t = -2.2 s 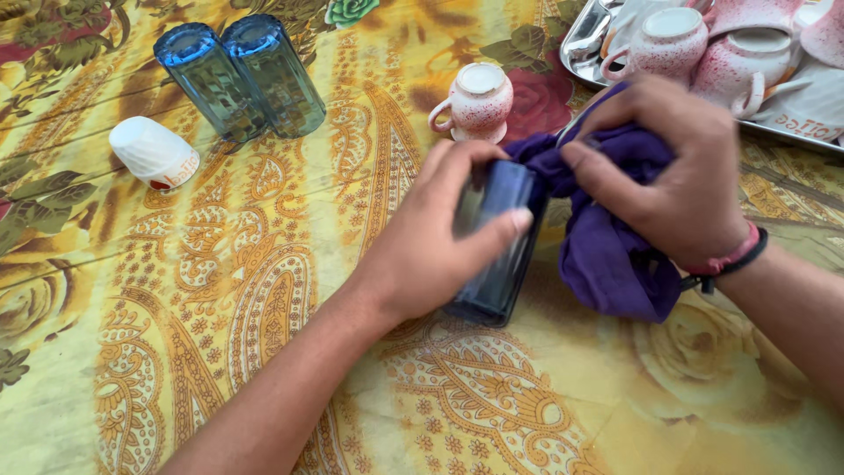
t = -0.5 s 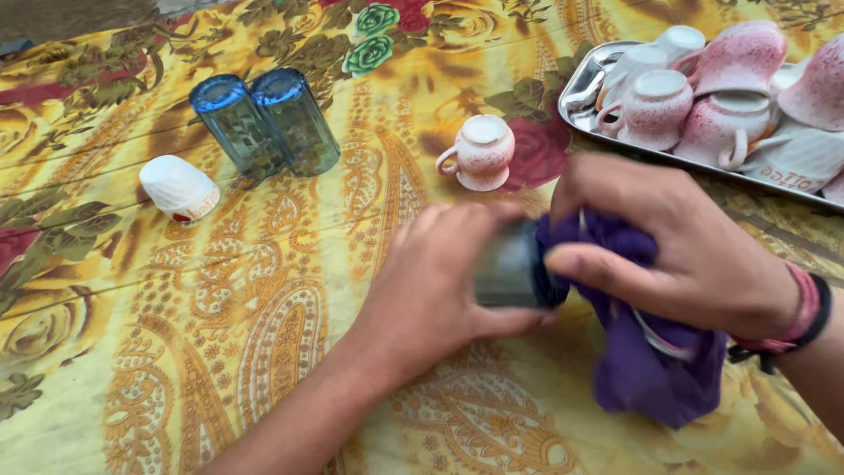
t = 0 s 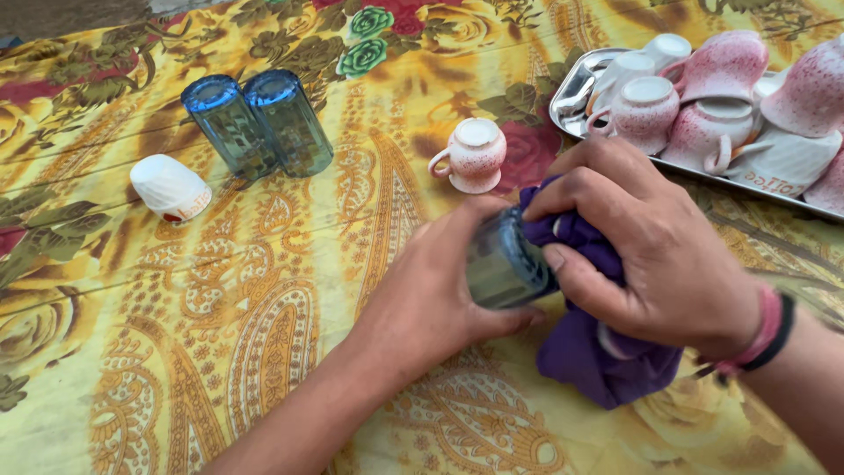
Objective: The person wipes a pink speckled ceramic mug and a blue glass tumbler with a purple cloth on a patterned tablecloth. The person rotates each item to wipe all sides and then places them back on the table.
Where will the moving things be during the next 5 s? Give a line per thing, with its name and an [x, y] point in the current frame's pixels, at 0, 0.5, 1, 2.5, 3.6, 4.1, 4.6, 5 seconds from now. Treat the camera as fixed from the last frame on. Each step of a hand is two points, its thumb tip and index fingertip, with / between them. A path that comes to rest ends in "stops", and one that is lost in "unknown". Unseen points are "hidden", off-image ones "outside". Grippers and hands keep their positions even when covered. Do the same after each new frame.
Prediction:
blue glass tumbler: [506, 260] [531, 324] [500, 276] [451, 244] [451, 232] [495, 221] [491, 274] [462, 263]
purple cloth: [600, 310] [666, 274] [650, 329] [511, 257] [524, 300] [573, 286] [568, 283] [558, 282]
left hand: [536, 324]/[506, 205] [516, 371]/[552, 267] [527, 337]/[520, 222] [416, 200]/[466, 206] [432, 199]/[406, 202] [395, 178]/[424, 195] [503, 271]/[496, 191] [474, 244]/[449, 193]
right hand: [554, 254]/[552, 219] [628, 230]/[617, 185] [581, 303]/[553, 286] [500, 299]/[511, 230] [506, 321]/[481, 273] [561, 236]/[544, 233] [535, 215]/[556, 205] [554, 324]/[543, 253]

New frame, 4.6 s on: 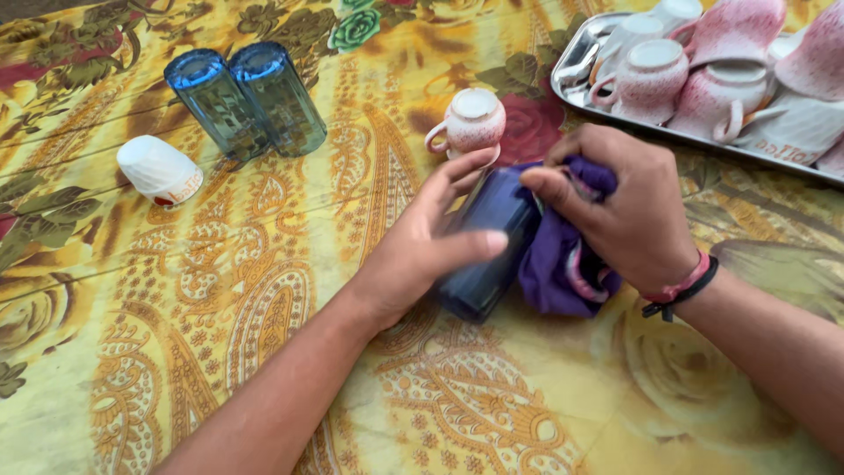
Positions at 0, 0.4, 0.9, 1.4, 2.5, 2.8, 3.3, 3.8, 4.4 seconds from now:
blue glass tumbler: [487, 244] [457, 235] [459, 246] [480, 260] [477, 292] [485, 282] [478, 290] [468, 288] [471, 270]
purple cloth: [567, 251] [558, 251] [665, 291] [573, 254] [490, 250] [480, 206] [495, 256] [488, 254] [521, 230]
left hand: [497, 239]/[490, 157] [468, 212]/[442, 161] [467, 210]/[452, 177] [482, 213]/[460, 200] [443, 181]/[453, 223] [444, 183]/[466, 218] [447, 185]/[458, 227] [442, 180]/[447, 223] [433, 187]/[456, 198]
right hand: [532, 180]/[554, 170] [554, 295]/[543, 222] [600, 261]/[600, 234] [550, 291]/[537, 236] [490, 303]/[474, 260] [479, 239]/[449, 171] [485, 290]/[467, 246] [479, 291]/[460, 241] [503, 252]/[489, 215]

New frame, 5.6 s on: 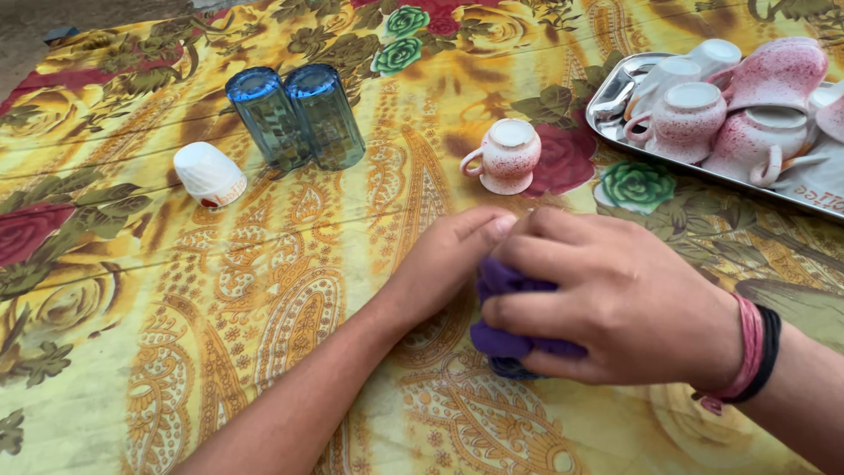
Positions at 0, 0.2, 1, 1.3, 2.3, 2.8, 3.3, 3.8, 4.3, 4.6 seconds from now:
blue glass tumbler: [514, 365] [529, 306] [529, 295] [522, 355] [524, 313] [546, 295] [563, 281] [537, 331] [542, 302] [513, 305]
purple cloth: [517, 303] [553, 233] [552, 236] [527, 294] [508, 242] [580, 231] [592, 216] [517, 273] [572, 231] [523, 249]
left hand: [503, 224]/[525, 230] [501, 225]/[527, 223] [491, 213]/[518, 223] [501, 226]/[524, 234] [479, 204]/[510, 213] [498, 230]/[513, 243] [510, 232]/[532, 231] [491, 204]/[525, 225] [502, 212]/[521, 239] [487, 203]/[515, 212]
right hand: [524, 336]/[502, 301] [537, 268]/[525, 228] [536, 266]/[529, 228] [536, 334]/[509, 294] [502, 263]/[504, 230] [559, 260]/[545, 223] [566, 223]/[555, 193] [523, 302]/[507, 269] [551, 261]/[533, 231] [519, 272]/[513, 238]

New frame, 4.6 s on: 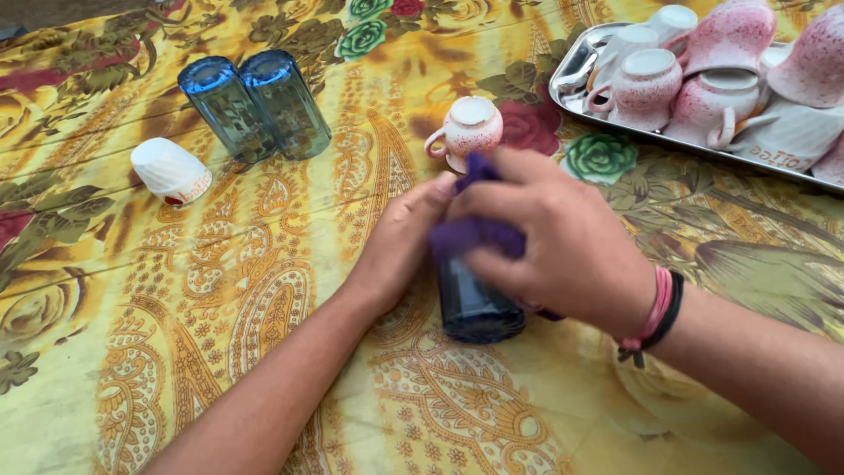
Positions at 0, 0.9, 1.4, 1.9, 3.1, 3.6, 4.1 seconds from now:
blue glass tumbler: [477, 288] [520, 269] [535, 267] [497, 268] [514, 248] [501, 252] [497, 256]
purple cloth: [477, 231] [550, 193] [572, 176] [589, 260] [606, 203] [603, 234] [568, 254]
left hand: [445, 188]/[476, 195] [452, 254]/[533, 231] [509, 318]/[526, 205] [531, 338]/[531, 224] [547, 307]/[525, 202] stops
right hand: [474, 254]/[467, 221] [527, 185]/[513, 167] [548, 186]/[540, 155] [586, 296]/[541, 248] [579, 244]/[539, 211] [583, 274]/[540, 233] [556, 285]/[534, 241]

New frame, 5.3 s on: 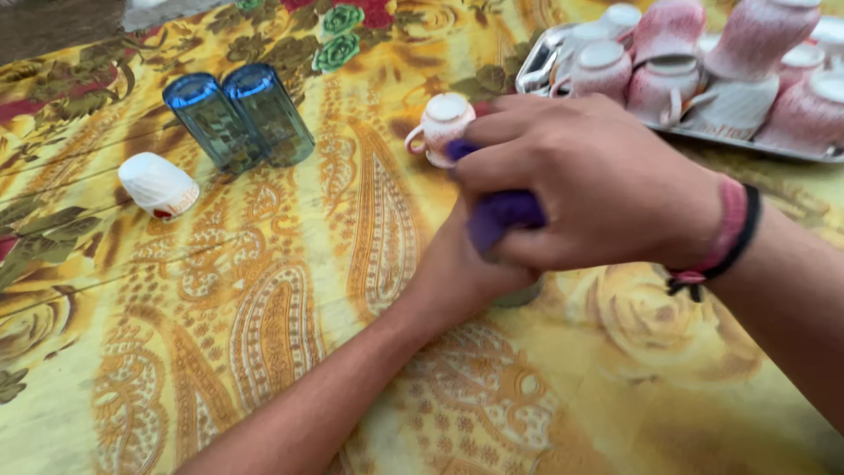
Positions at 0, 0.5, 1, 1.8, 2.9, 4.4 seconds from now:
blue glass tumbler: [514, 288] [522, 240] [448, 185] [406, 179] [427, 211] [476, 225]
purple cloth: [501, 211] [559, 190] [550, 192] [463, 200] [496, 181] [517, 184]
left hand: [543, 266]/[519, 187] [553, 259]/[527, 180] [406, 159]/[448, 148] [361, 154]/[418, 148] [403, 151]/[418, 168] [503, 258]/[466, 162]
right hand: [501, 230]/[485, 200] [494, 153]/[495, 128] [527, 147]/[526, 129] [473, 253]/[449, 189] [501, 260]/[461, 241] [506, 195]/[507, 157]

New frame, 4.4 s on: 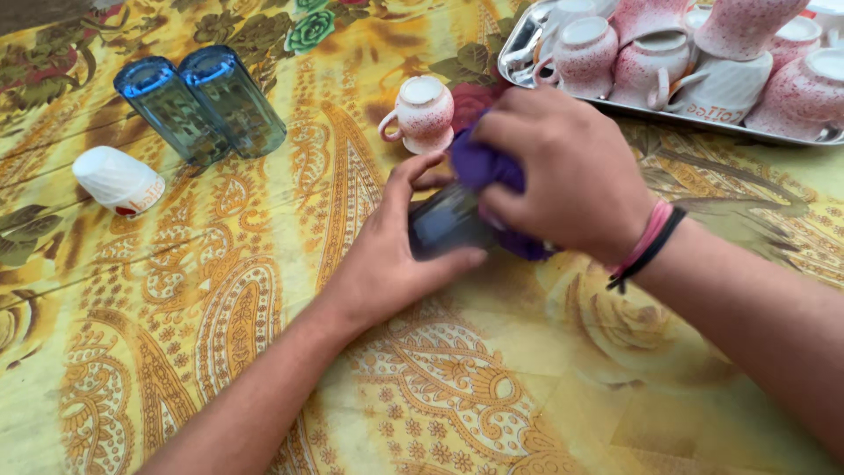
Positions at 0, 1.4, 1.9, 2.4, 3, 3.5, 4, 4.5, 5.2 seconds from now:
blue glass tumbler: [451, 224] [467, 211] [470, 200] [457, 218] [455, 215] [467, 216] [456, 186] [492, 82] [531, 68]
purple cloth: [494, 178] [512, 165] [543, 183] [491, 199] [509, 205] [508, 178] [563, 202] [569, 242] [571, 239]
left hand: [481, 259]/[439, 156] [491, 264]/[442, 184] [476, 260]/[441, 156] [474, 249]/[457, 175] [479, 249]/[449, 165] [495, 261]/[460, 158] [472, 214]/[425, 110] [519, 83]/[461, 19] [558, 81]/[503, 8]
right hand: [483, 191]/[482, 149] [494, 170]/[501, 127] [512, 138]/[517, 99] [475, 180]/[473, 148] [484, 170]/[482, 138] [504, 177]/[499, 137] [518, 159]/[521, 128] [523, 193]/[530, 166] [529, 196]/[533, 165]

